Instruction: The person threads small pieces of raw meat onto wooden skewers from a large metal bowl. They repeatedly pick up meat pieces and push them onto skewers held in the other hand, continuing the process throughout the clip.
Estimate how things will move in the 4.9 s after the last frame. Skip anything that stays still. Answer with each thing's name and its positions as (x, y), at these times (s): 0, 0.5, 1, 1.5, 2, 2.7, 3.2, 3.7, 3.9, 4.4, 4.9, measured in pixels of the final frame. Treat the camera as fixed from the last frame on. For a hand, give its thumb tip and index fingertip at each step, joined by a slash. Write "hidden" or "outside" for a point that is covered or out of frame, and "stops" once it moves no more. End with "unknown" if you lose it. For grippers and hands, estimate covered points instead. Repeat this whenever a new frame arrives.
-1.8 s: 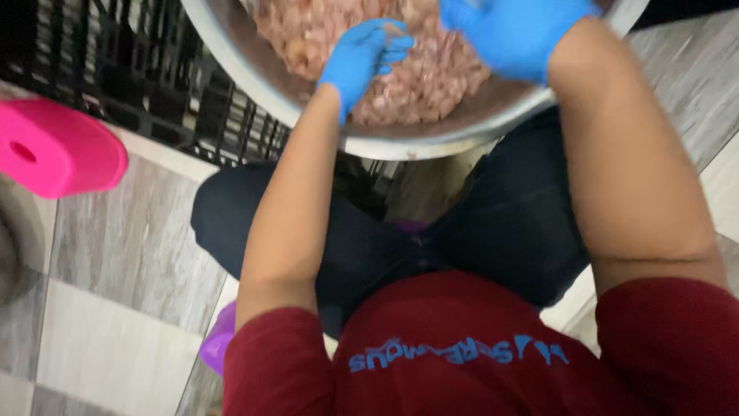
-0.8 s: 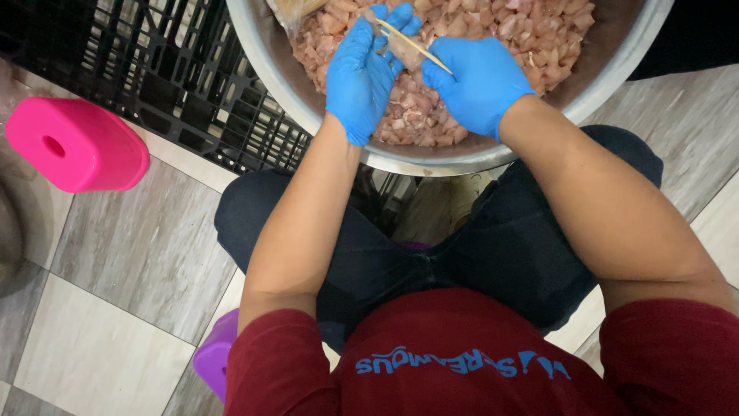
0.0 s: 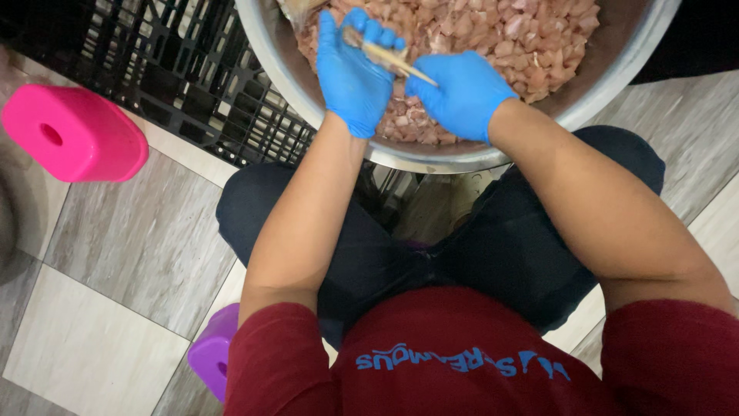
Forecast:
bunch of wooden skewers: (404, 66) (386, 82) (401, 70) (432, 31) outside (459, 28) (450, 18) (442, 8) (441, 7) (424, 25) (441, 5)
raw meat pieces: (379, 51) (365, 43) (370, 36) hidden hidden hidden hidden hidden hidden hidden hidden
left hand: (323, 16)/(358, 19) (298, 24)/(359, 1) (324, 17)/(372, 17) (450, 134)/(443, 111) (448, 139)/(440, 134) (431, 134)/(430, 133) (413, 132)/(412, 127) (388, 12)/(399, 10) (380, 4)/(398, 4) (356, 2)/outside (428, 131)/(425, 130)
right hand: (414, 87)/(417, 90) (398, 99)/(401, 98) (416, 93)/(419, 98) outside (472, 20)/(490, 17) (477, 54)/(477, 46) (467, 41)/(475, 27) (456, 29)/(462, 26) (453, 31)/(465, 21) (436, 48)/(445, 47) (454, 33)/(451, 33)

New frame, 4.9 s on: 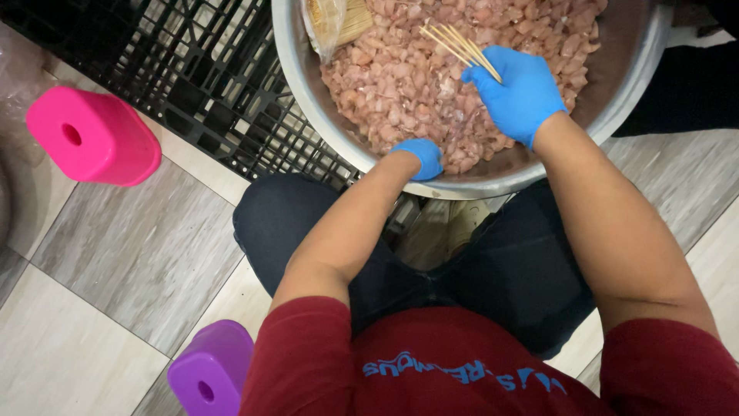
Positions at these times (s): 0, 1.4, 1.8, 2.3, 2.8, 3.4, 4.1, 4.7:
bunch of wooden skewers: (464, 51) (464, 53) (461, 59) (455, 57) (434, 69) (420, 72) (445, 56) (430, 84)
raw meat pieces: hidden (405, 52) (406, 56) (407, 74) (408, 72) (406, 82) (400, 66) (369, 58)
left hand: (439, 162)/(436, 161) (398, 38)/(404, 33) (406, 43)/(411, 38) (405, 42)/(409, 40) (383, 38)/(398, 37) (380, 57)/(397, 46) (364, 43)/(396, 34) (334, 34)/(363, 25)
right hand: (474, 75)/(471, 75) (475, 73)/(474, 73) (474, 79)/(475, 80) (463, 77)/(466, 81) (445, 87)/(449, 89) (428, 95)/(434, 98) (445, 79)/(445, 80) (438, 104)/(448, 103)

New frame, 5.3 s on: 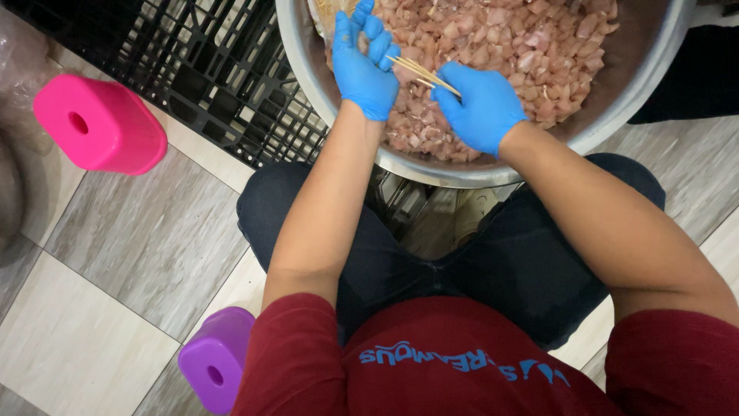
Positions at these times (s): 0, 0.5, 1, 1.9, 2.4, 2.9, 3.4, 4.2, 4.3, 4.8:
bunch of wooden skewers: (426, 76) (434, 57) (459, 36) (462, 37) (462, 36) (441, 52) stops
raw meat pieces: (365, 42) (385, 30) (403, 8) (409, 13) (409, 16) (384, 25) (378, 17) (403, 38) (402, 38) (411, 49)
left hand: (343, 12)/(368, 6) (366, 10)/outside (389, 13)/(396, 27) (387, 7)/outside (387, 8)/outside (371, 17)/(382, 7) (394, 27)/outside (377, 17)/(401, 4) (375, 17)/(395, 4) (385, 27)/(400, 18)
right hand: (438, 89)/(440, 91) (442, 77)/(442, 79) (460, 55)/(460, 59) (465, 57)/(463, 59) (465, 58)/(463, 63) (447, 74)/(446, 77) (441, 79)/(440, 85) (437, 72)/(439, 75) stops

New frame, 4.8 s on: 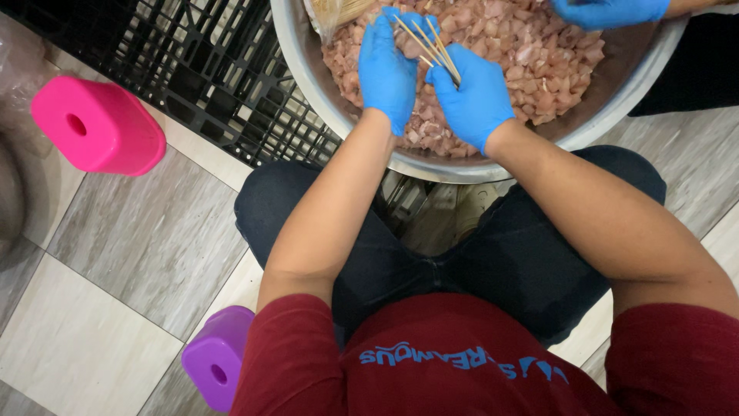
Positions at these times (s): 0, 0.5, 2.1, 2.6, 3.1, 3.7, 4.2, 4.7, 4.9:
bunch of wooden skewers: (434, 51) (431, 50) hidden (503, 36) (496, 40) (495, 26) stops
left hand: (381, 23)/(396, 14) (392, 28)/(407, 18) (443, 142)/(445, 136) (427, 143)/(430, 140) (414, 134)/(417, 132) (417, 30)/outside (413, 23)/outside (418, 26)/(422, 2) (419, 21)/(430, 18)
right hand: (437, 70)/(436, 72) (432, 68)/(430, 55) outside (509, 62)/(506, 64) (508, 62)/(503, 66) (496, 48)/(494, 52) stops

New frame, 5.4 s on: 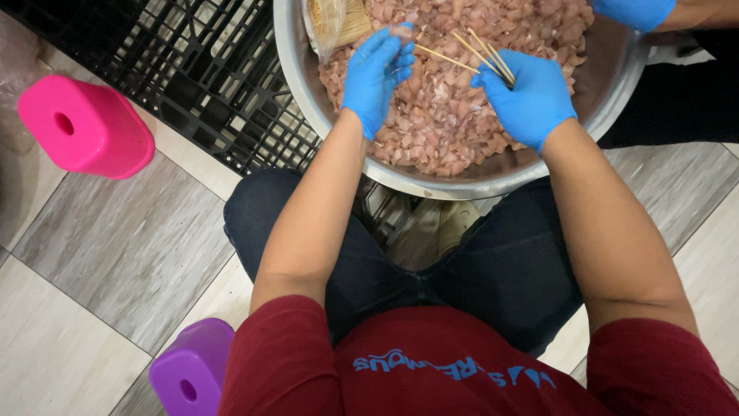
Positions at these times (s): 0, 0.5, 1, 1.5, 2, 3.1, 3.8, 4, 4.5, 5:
bunch of wooden skewers: (482, 59) (486, 56) (496, 54) (491, 59) (488, 62) (459, 69) (453, 66) (454, 67) (448, 71) (467, 60)
raw meat pieces: (401, 32) (405, 33) (410, 35) (402, 40) (402, 44) (399, 44) (402, 39) (403, 40) (413, 47) (395, 37)
left hand: (391, 38)/(403, 32) (393, 38)/(399, 27) (396, 43)/(402, 28) (408, 50)/(403, 25) (413, 54)/(408, 30) (379, 32)/(407, 25) (401, 44)/(413, 28) (405, 45)/(416, 31) (420, 55)/(425, 46) (386, 44)/(390, 11)
right hand: (484, 75)/(480, 78) (487, 74)/(480, 80) (494, 71)/(487, 79) (491, 76)/(484, 79) (489, 79)/(481, 83) (460, 80)/(455, 89) (454, 80)/(452, 88) (454, 81)/(453, 88) (453, 87)/(452, 93) (466, 78)/(461, 84)

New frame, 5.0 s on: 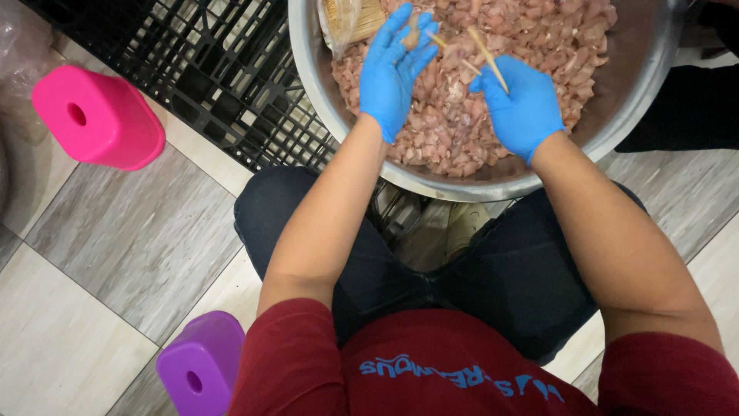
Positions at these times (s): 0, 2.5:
bunch of wooden skewers: (486, 60) (280, 155)
left hand: (403, 42)/(408, 8) (201, 206)/(205, 202)
right hand: (485, 79)/(479, 86) (273, 177)/(282, 169)

